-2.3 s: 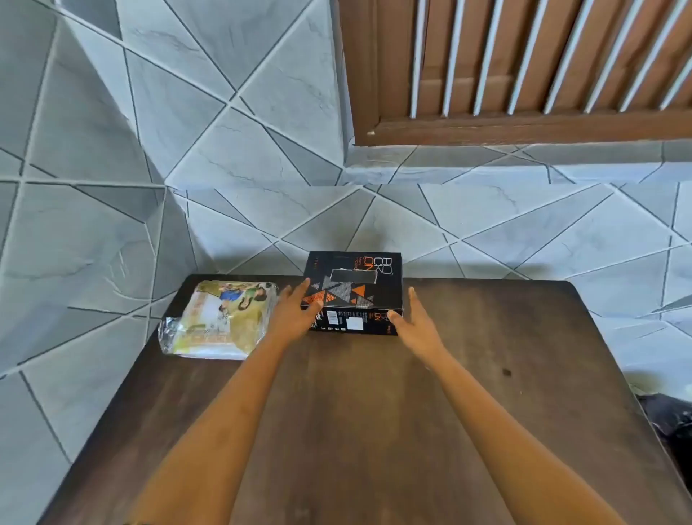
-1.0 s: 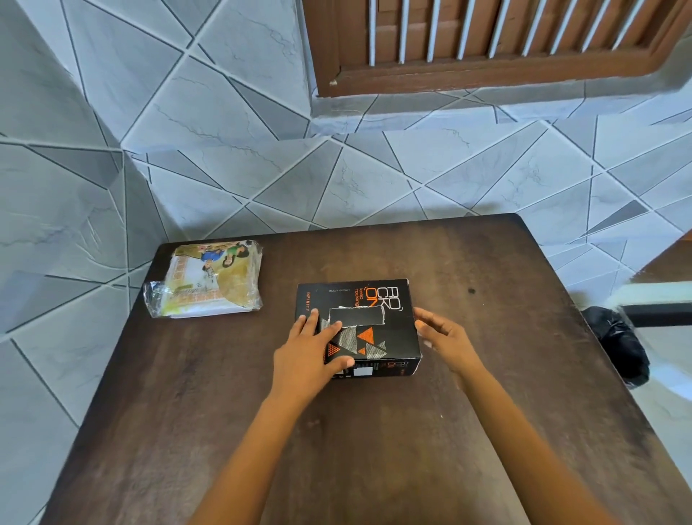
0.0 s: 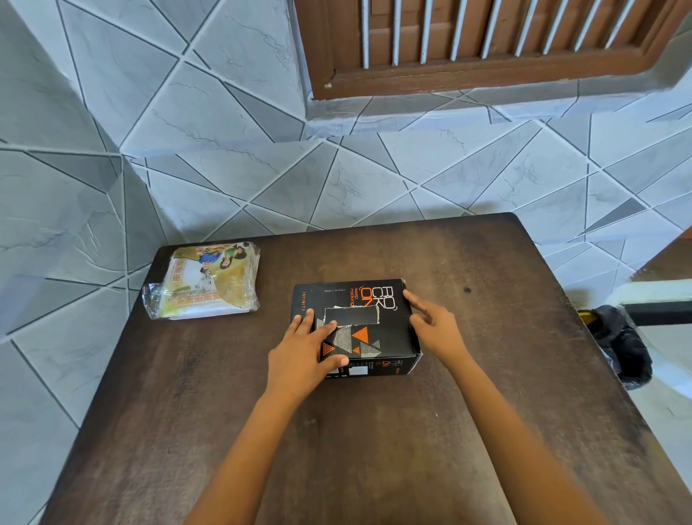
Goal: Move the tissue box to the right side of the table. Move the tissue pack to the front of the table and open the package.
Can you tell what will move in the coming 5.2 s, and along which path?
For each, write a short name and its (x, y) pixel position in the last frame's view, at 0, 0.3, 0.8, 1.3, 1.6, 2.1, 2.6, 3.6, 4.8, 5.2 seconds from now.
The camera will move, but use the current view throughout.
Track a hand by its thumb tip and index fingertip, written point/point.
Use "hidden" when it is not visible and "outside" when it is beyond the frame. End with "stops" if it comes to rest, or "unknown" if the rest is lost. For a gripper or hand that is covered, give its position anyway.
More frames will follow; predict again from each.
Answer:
black and orange cardboard box: (356, 327) (355, 327) (356, 326) (362, 315) stops
printed plastic tissue wrapper: (204, 281) (204, 281) (204, 281) (204, 281) (204, 281) (204, 281) (205, 287) (297, 485) (334, 473) (335, 479)
stack of white tissues with orange border: (208, 284) (208, 284) (208, 284) (208, 284) (208, 284) (208, 284) (205, 289) (294, 486) (334, 476) (334, 480)
left hand: (349, 353)/(334, 314) (349, 353)/(334, 314) (350, 349)/(334, 312) (358, 336)/(343, 301) (312, 326)/(294, 299) (173, 312)/(164, 293) (183, 304)/(179, 286) outside/(294, 513) (323, 509)/(318, 446) (325, 507)/(320, 447)
right hand: (413, 318)/(405, 291) (409, 314)/(405, 291) (450, 337)/(451, 319) (396, 327)/(397, 295) (363, 314)/(370, 280) (212, 317)/(223, 282) (221, 314)/(242, 286) (335, 473)/(359, 414) (382, 524)/(367, 486) (354, 458)/(362, 462)

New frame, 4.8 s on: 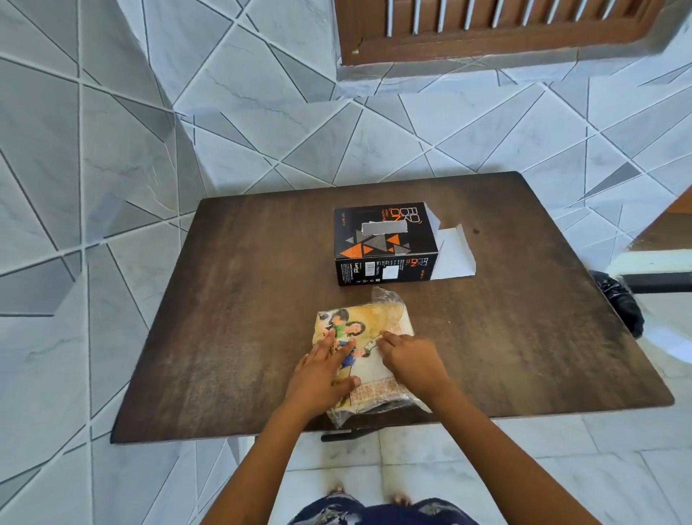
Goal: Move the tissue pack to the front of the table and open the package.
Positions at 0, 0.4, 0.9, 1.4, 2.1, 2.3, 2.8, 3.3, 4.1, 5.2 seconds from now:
printed plastic tissue wrapper: (365, 355) (366, 358) (363, 356) (375, 356) (386, 355) (384, 353) (391, 352) (385, 352) (367, 353) (261, 344)
stack of white tissues with orange border: (365, 357) (366, 359) (364, 358) (373, 357) (373, 355) (374, 353) (375, 355) (376, 354) (386, 354) (362, 289)
left hand: (358, 376)/(352, 335) (359, 374)/(354, 336) (359, 376)/(353, 336) (358, 377)/(352, 336) (359, 373)/(354, 331) (360, 372)/(354, 331) (334, 350)/(336, 328) (341, 366)/(338, 333) (296, 357)/(297, 343) (270, 355)/(262, 331)
right hand: (404, 391)/(393, 364) (382, 340)/(388, 346) (368, 358)/(372, 357) (462, 313)/(456, 313) (446, 314)/(439, 324) (427, 337)/(432, 354) (441, 342)/(433, 343) (399, 334)/(410, 344) (402, 343)/(409, 335) (383, 276)/(380, 270)

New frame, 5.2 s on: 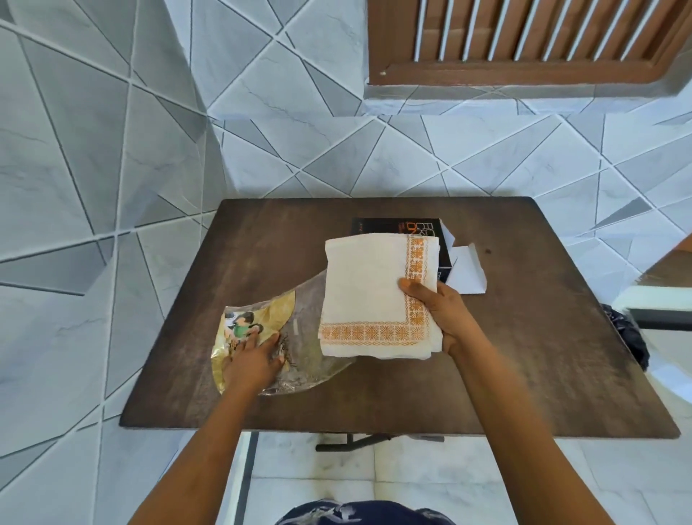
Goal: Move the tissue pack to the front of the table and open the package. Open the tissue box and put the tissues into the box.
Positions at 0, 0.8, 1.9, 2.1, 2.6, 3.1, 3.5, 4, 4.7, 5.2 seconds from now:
black and orange cardboard box: (416, 233) (416, 233) (407, 243) (415, 239) (415, 251) (424, 245) (418, 242) stops
printed plastic tissue wrapper: (276, 341) (206, 352) (207, 338) stops
stack of white tissues with orange border: (379, 296) (284, 332) (273, 321) stops
left hand: (281, 354)/(275, 330) (237, 359)/(236, 338) (376, 260)/(355, 250) (383, 257)/(377, 238) (423, 286)/(391, 251) (389, 214)/(389, 224) (412, 219)/(387, 204) (367, 213)/(351, 190) (373, 224)/(385, 208) (390, 243)/(389, 209)
right hand: (402, 284)/(398, 278) (305, 325)/(311, 325) (436, 255)/(449, 248) (442, 276)/(450, 262) (443, 281)/(451, 251) (449, 229)/(453, 215) (425, 235)/(447, 212) (465, 220)/(489, 195) (456, 229)/(474, 234) (442, 242)/(452, 219)

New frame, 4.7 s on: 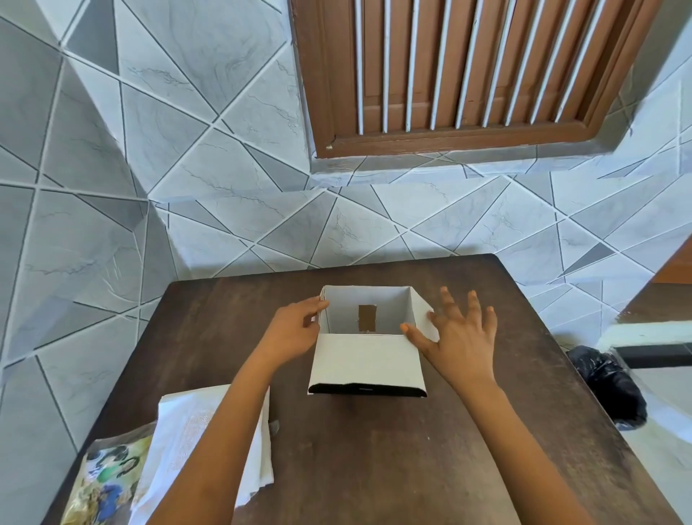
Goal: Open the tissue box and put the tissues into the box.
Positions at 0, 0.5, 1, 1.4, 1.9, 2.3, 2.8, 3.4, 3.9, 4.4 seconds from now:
stack of white tissues with orange border: (200, 449) (200, 449) (200, 449) (200, 449) (200, 449) (202, 449) (209, 445) (208, 425) (179, 384) (177, 383)
left hand: (314, 321)/(328, 299) (334, 343)/(331, 300) (340, 342)/(329, 306) (272, 366)/(263, 348) (166, 427)/(179, 416) (160, 440)/(160, 434) (174, 440)/(171, 437) (174, 415)/(180, 420) (142, 360)/(155, 373) (149, 360)/(165, 367)
right hand: (402, 326)/(428, 319) (391, 339)/(401, 307) (394, 335)/(403, 309) (302, 351)/(306, 322) (221, 395)/(230, 376) (232, 429)/(244, 419) (240, 447)/(267, 419) (248, 410)/(252, 409) (223, 409)/(232, 329) (203, 393)/(217, 336)

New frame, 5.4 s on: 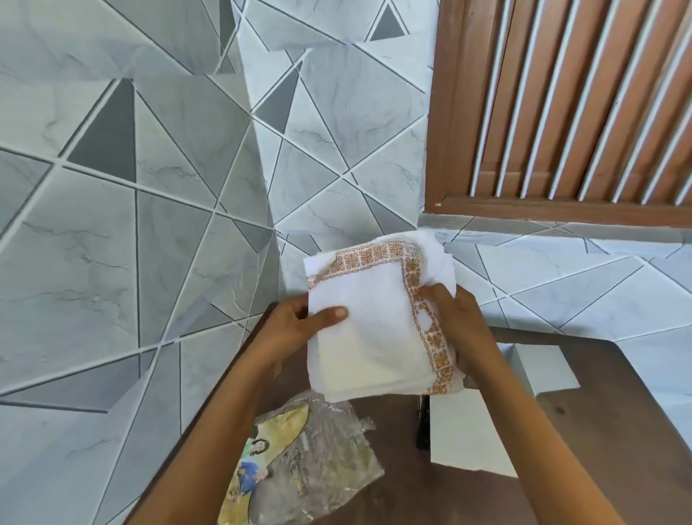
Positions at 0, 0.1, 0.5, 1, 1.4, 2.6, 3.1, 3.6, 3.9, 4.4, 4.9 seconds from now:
stack of white tissues with orange border: (381, 317) (393, 315) (462, 324) (490, 301) (475, 322) (502, 339) (505, 347) (488, 341) (489, 329) (488, 347) (498, 348)
left hand: (343, 308)/(344, 302) (357, 299)/(359, 297) (430, 306)/(428, 286) (478, 319)/(460, 285) (460, 348)/(453, 322) (466, 353)/(456, 329) (475, 364)/(450, 365) (449, 327)/(453, 337) (465, 328)/(466, 311) (454, 337)/(460, 318) (473, 353)/(479, 339)
right hand: (424, 278)/(417, 285) (446, 276)/(427, 289) (498, 327)/(490, 312) (521, 303)/(517, 285) (495, 355)/(499, 320) unknown

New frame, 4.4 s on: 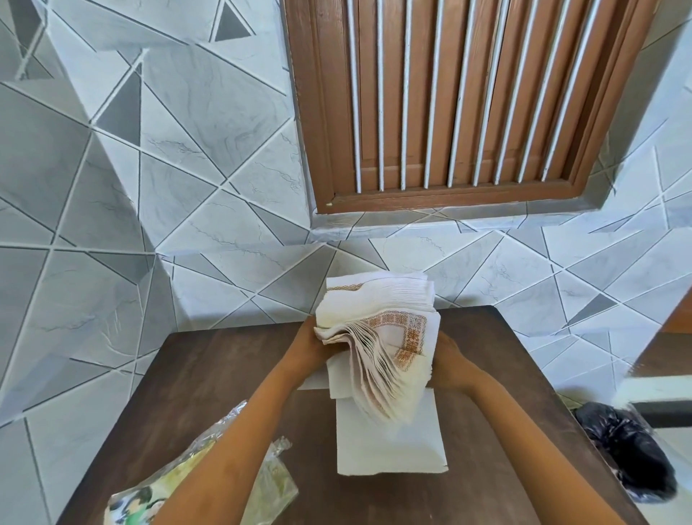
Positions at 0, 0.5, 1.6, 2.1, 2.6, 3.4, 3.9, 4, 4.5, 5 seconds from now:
stack of white tissues with orange border: (378, 341) (382, 342) (385, 350) (379, 361) (385, 373) (384, 377) (382, 375) (383, 382) (382, 388) (387, 400)
left hand: (343, 340)/(347, 320) (360, 352)/(364, 337) (360, 377)/(358, 312) (354, 371)/(356, 341) (344, 379)/(350, 352) (357, 385)/(360, 336) (352, 372)/(347, 357) (349, 379)/(350, 370) (354, 403)/(369, 356) (359, 381)/(362, 375)
right hand: (407, 380)/(401, 348) (405, 335)/(405, 323) (408, 354)/(408, 344) (408, 378)/(400, 359) (419, 378)/(409, 371) (407, 400)/(407, 328) (410, 384)/(409, 361) (410, 392)/(409, 371) (403, 409)/(393, 361) (410, 390)/(408, 390)

